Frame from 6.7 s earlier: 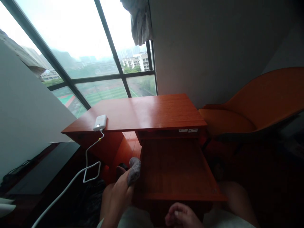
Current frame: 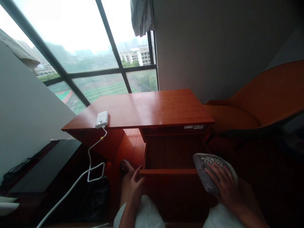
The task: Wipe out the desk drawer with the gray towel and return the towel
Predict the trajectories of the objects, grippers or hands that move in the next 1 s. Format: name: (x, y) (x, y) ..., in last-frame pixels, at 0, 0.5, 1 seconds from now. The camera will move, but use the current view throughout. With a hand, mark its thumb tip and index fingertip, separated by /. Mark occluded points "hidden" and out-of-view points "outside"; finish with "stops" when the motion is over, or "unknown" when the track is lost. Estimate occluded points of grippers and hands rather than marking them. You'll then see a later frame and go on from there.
gray towel: (214, 172) (180, 175) (158, 173)
right hand: (211, 185)/(205, 170) (170, 184)/(167, 167) (146, 182)/(146, 165)

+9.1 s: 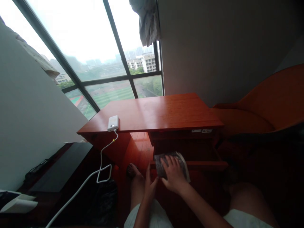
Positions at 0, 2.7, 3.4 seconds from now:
gray towel: (171, 166) (207, 191) (206, 190)
red-brown wooden desk drawer: hidden (181, 146) (180, 139)
right hand: (163, 177)/(162, 159) (215, 187)/(209, 184) (219, 185)/(211, 182)

